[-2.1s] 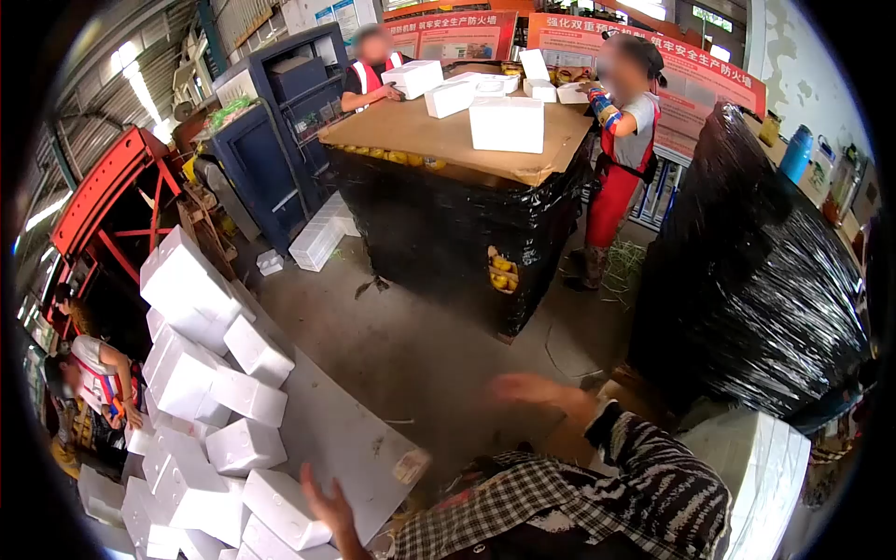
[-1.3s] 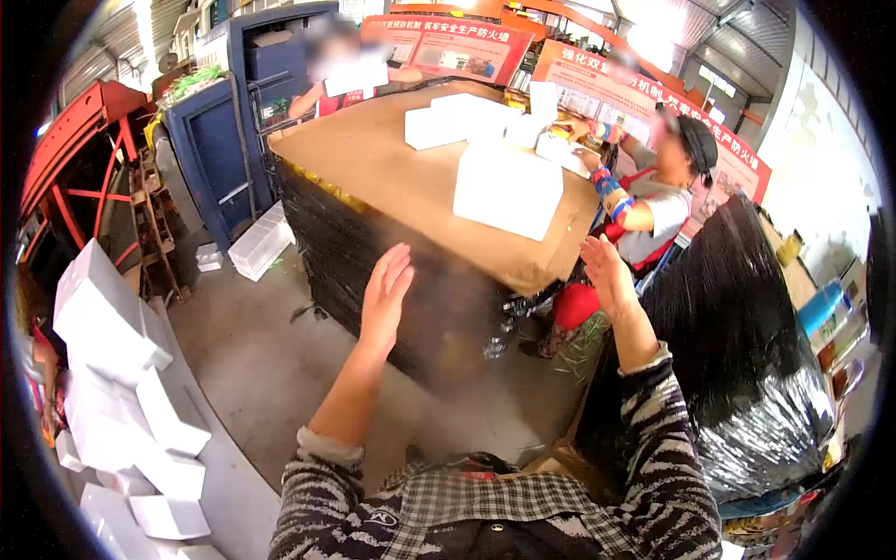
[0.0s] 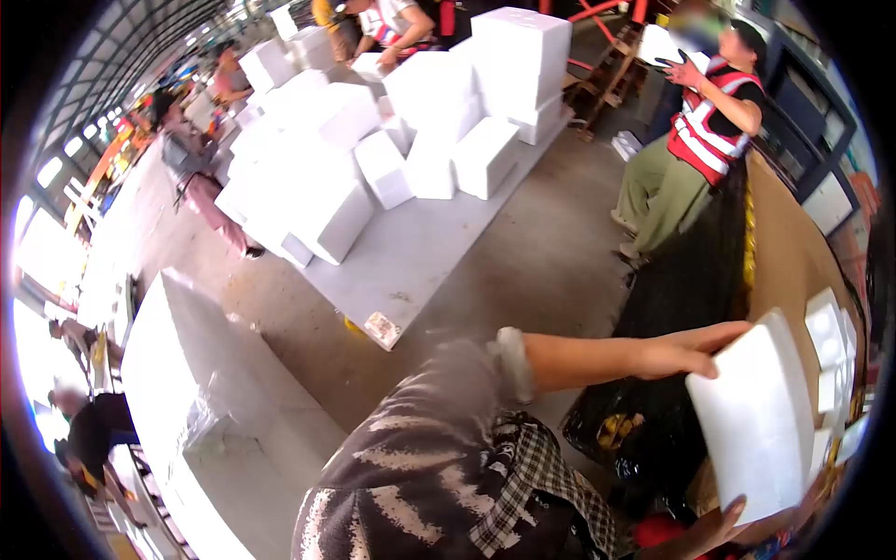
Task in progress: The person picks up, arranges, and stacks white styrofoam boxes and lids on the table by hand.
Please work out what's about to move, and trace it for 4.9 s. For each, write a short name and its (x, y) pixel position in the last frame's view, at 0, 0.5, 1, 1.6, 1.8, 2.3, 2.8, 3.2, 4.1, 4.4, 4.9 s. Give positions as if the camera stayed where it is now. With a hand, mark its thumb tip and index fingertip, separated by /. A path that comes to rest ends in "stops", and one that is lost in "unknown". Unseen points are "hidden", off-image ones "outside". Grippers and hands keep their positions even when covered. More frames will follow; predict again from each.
white styrofoam box: (756, 417) (428, 299) (357, 237) (365, 231) stops
white styrofoam box: hidden hidden hidden hidden (823, 458) (823, 458) (823, 458) (814, 430) (784, 314) (495, 251) (383, 271)
left hand: (713, 378)/(755, 328) (377, 317)/(388, 304) (327, 268)/(333, 267) (346, 303)/(341, 287) (359, 318)/(363, 305) (495, 334)/(505, 322) (757, 366)/(771, 353) (833, 378)/(826, 368) (733, 305)/(745, 242) (459, 284)/(467, 258) (371, 304)/(371, 298)
right hand: (741, 497)/(753, 491) (454, 298)/(465, 275) (358, 217)/(380, 201) (392, 300)/(395, 294) (414, 329)/(428, 314) (592, 419)/(608, 385) (773, 492)/(790, 475) (818, 475)/(808, 480) (813, 390)/(827, 371) (566, 253)/(566, 209) (398, 232)/(395, 228)

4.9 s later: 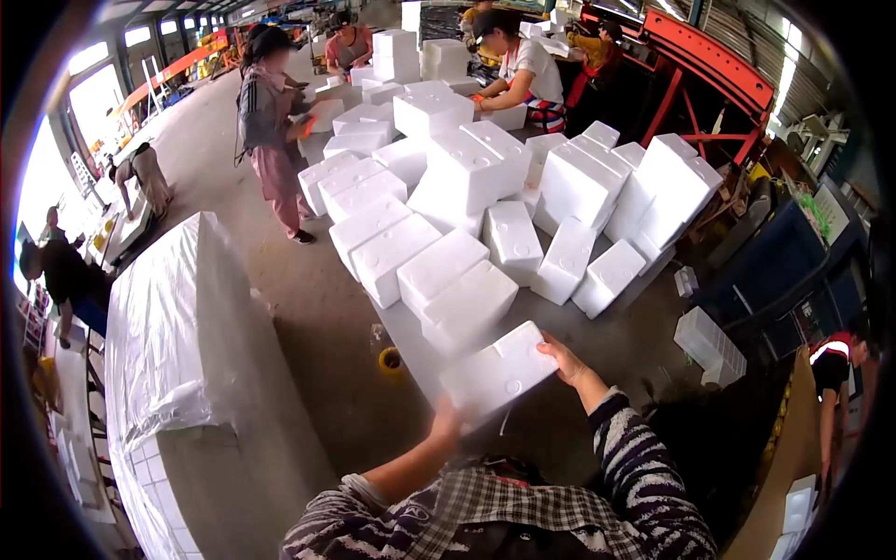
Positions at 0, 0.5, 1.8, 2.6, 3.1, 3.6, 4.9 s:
white styrofoam box: (500, 374) (495, 347) (503, 347) stops
long bundle of styrofoam lids: hidden hidden hidden outside (159, 558) hidden hidden
left hand: (472, 401)/(469, 390) (481, 374)/(457, 368) (252, 500)/(233, 490) (171, 532)/(168, 534) outside unknown
right hand: (539, 345)/(526, 332) (529, 331)/(541, 310) (521, 528)/(513, 515) (410, 535)/(402, 519) (394, 546)/(383, 530) outside unknown

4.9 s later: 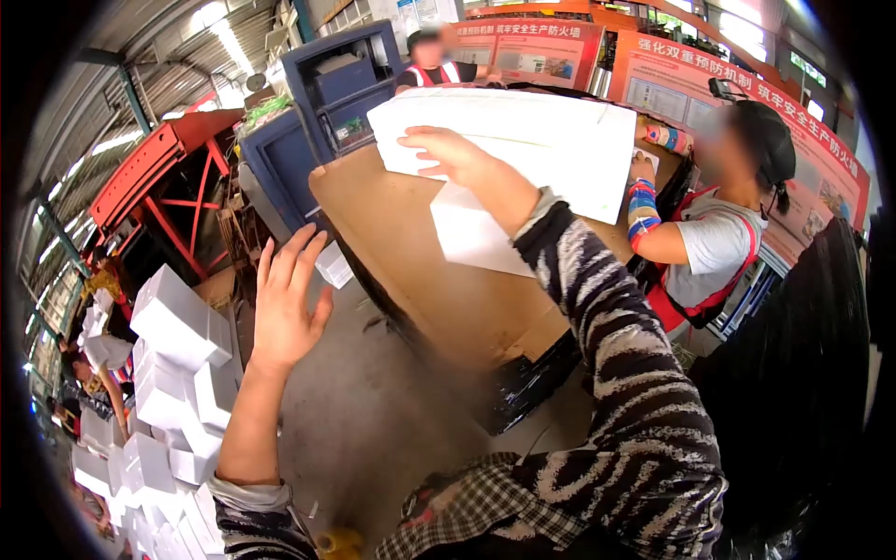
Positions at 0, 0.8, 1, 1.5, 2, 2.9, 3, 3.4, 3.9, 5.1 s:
long bundle of styrofoam lids: (507, 146) (479, 137) (479, 137) (479, 137) (479, 137) (479, 137) (479, 137) (479, 137) (479, 137) hidden
white styrofoam box: (476, 231) (480, 239) (478, 244) (401, 266) (231, 460) (175, 514) (177, 514) (186, 515) stops
left hand: (319, 292)/(322, 237) (473, 253)/(478, 255) (483, 252)/(475, 258) (394, 344)/(371, 285) (238, 520)/(214, 489) (173, 536)/(178, 528) (175, 535)/(179, 527) (176, 542)/(184, 537) outside outside
right hand: (404, 135)/(410, 131) (505, 210)/(500, 223) (519, 216)/(507, 225) (460, 283)/(463, 243) (269, 487)/(260, 448) (174, 520)/(173, 509) (176, 520)/(177, 506) (189, 525)/(191, 504) (370, 510)/(364, 498) outside

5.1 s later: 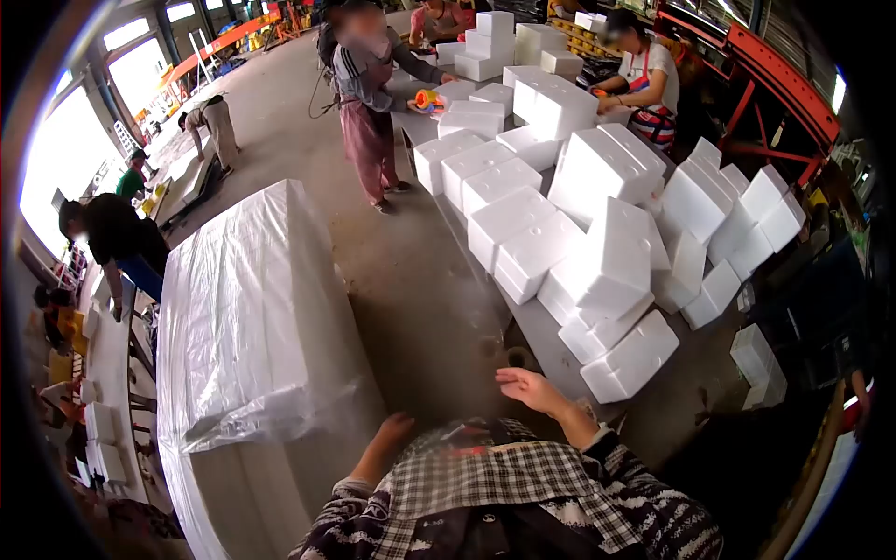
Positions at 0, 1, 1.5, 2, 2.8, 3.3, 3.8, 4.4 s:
white styrofoam box: hidden hidden (492, 96) (492, 96) (492, 96) (491, 95) (478, 81) (472, 63)
left hand: (415, 421)/(408, 414) (371, 253)/(368, 254) (376, 200)/(373, 203) (405, 138)/(408, 138) (475, 89)/(473, 93) (476, 106)/(483, 110) (469, 86)/(473, 93) (446, 95)/(446, 94)
right hand: (505, 391)/(499, 374) (445, 133)/(444, 119) (437, 149)/(437, 133) (437, 133)/(440, 124) (468, 92)/(476, 86) (490, 85)/(498, 96) (479, 78)/(485, 87) (470, 65)/(480, 74)

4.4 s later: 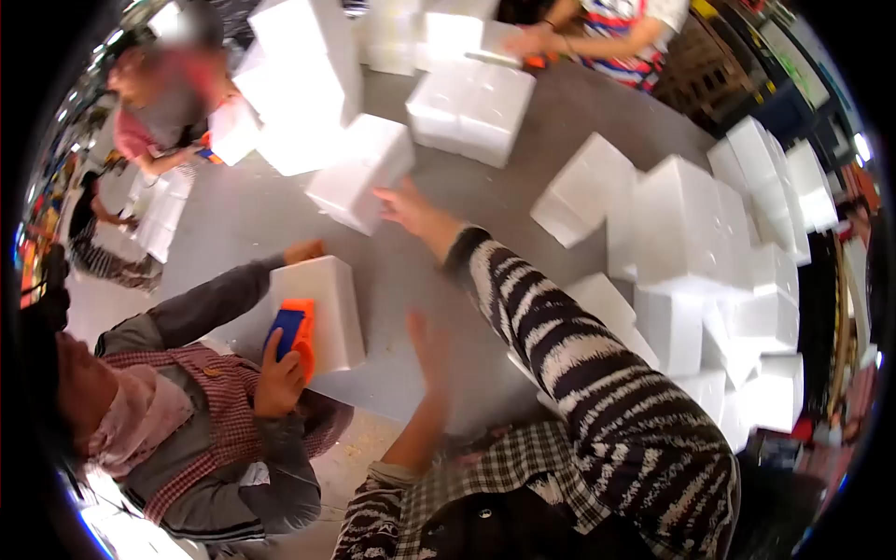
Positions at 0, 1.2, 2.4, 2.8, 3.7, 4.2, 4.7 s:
pair of white styrofoam boxes: (599, 319) (584, 355) (433, 201) (455, 213) stops
white styrofoam box: (612, 442) (612, 442) (612, 442) (612, 442) (568, 374) (533, 260) (534, 258)
left hand: (437, 327)/(410, 309) (534, 339)/(548, 338) (377, 232)/(369, 234) (530, 377)/(529, 358) (565, 357)/(560, 333) (485, 365)/(471, 337) (602, 426)/(594, 408)
right hand: (374, 187)/(392, 178) (633, 357)/(620, 354) (502, 203)/(499, 201) (688, 409)/(693, 393) (591, 414)/(581, 402) (569, 317)/(558, 303) (705, 440)/(703, 446)

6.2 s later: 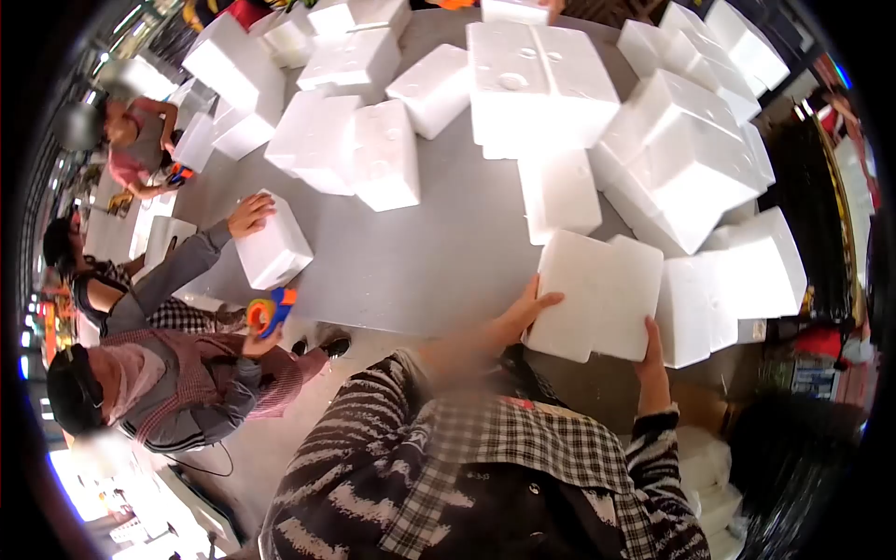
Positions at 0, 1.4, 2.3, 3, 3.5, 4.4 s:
pair of white styrofoam boxes: (595, 297) (335, 243) stops
pair of white styrofoam boxes: (696, 305) (696, 305) (690, 307) (536, 314) (449, 234) hidden
left hand: (556, 296)/(553, 279) (380, 266)/(376, 232) (677, 320)/(661, 304) (493, 317)/(489, 311) (399, 273)/(387, 254) (662, 79)/(646, 75)
right hand: (648, 319)/(630, 312) (624, 300)/(636, 285) (732, 333)/(725, 327) (577, 361)/(579, 338) (508, 264)/(508, 255) (735, 195)/(733, 207)

